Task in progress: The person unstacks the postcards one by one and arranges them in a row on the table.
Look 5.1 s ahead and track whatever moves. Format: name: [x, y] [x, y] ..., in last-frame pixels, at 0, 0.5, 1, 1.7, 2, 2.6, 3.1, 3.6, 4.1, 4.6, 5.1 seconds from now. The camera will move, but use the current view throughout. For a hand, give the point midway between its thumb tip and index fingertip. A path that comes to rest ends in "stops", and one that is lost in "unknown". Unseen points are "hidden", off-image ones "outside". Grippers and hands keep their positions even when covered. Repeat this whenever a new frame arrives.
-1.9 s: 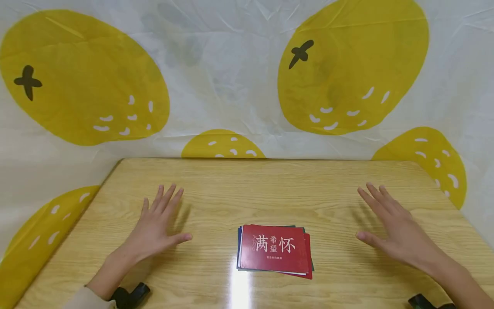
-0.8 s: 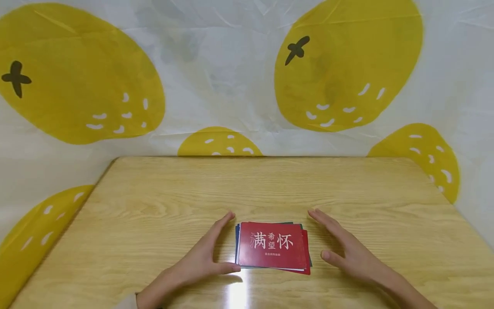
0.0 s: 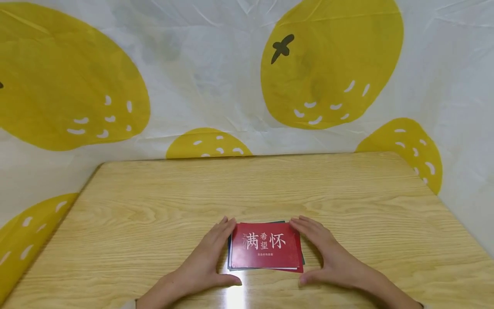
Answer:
red postcard with large white Chinese characters: [265, 245] [266, 246] [265, 246] [267, 245] [266, 242] [250, 227] [235, 214] [221, 204] [206, 198] [192, 192] [181, 186]
left hand: [243, 252] [244, 250] [245, 248] [244, 246] [244, 243] [227, 230] [212, 218] [200, 208] [188, 202] [172, 195] [161, 188]
right hand: [299, 252] [297, 251] [297, 250] [295, 250] [295, 245] [279, 230] [265, 216] [250, 206] [234, 198] [220, 192] [207, 186]

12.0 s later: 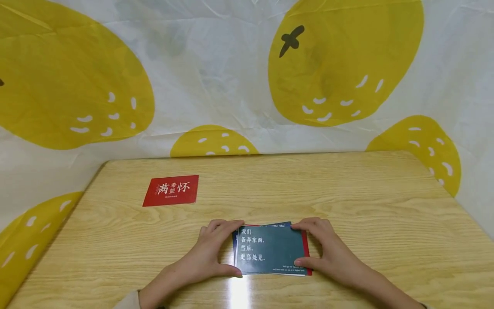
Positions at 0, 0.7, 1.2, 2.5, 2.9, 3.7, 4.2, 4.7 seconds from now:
dark green postcard with white text: [271, 249] [271, 248] [270, 250] [261, 214] [250, 198] [238, 183] [232, 181] [227, 182]
left hand: [248, 250] [249, 249] [250, 245] [238, 217] [230, 201] [222, 185] [218, 183] [216, 184]
right hand: [298, 246] [298, 245] [303, 239] [293, 209] [281, 193] [266, 177] [258, 174] [253, 176]

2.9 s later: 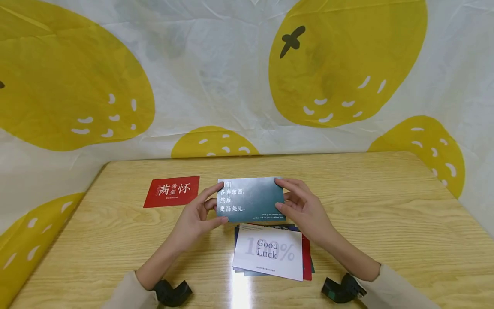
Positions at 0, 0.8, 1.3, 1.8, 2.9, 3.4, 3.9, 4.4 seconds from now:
dark green postcard with white text: [250, 200] [239, 185] [233, 182] [228, 183] stops
left hand: [230, 202] [223, 186] [219, 184] [217, 185] [219, 188] stops
right hand: [281, 194] [267, 179] [259, 175] [254, 178] [253, 180] stops

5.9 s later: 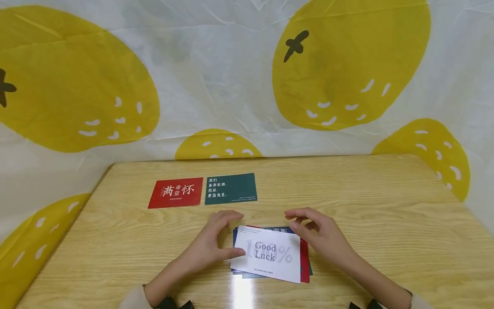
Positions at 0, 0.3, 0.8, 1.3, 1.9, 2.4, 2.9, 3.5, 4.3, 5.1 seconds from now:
white Good Luck postcard: [266, 252] [266, 253] [267, 252] [265, 252] [266, 255] [267, 256] [267, 244] [274, 223] [285, 196] [286, 189]
left hand: [250, 237] [253, 248] [255, 253] [257, 254] [257, 257] [257, 259] [255, 249] [262, 227] [272, 197] [276, 188]
right hand: [293, 221] [298, 233] [296, 251] [294, 255] [294, 255] [294, 255] [299, 244] [305, 222] [310, 195] [309, 186]

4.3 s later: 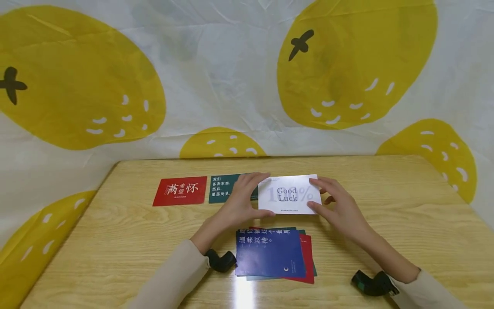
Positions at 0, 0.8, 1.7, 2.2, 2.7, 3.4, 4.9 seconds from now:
left hand: [277, 196] [280, 187] [279, 187] [279, 187] [279, 187] [277, 186] [279, 182]

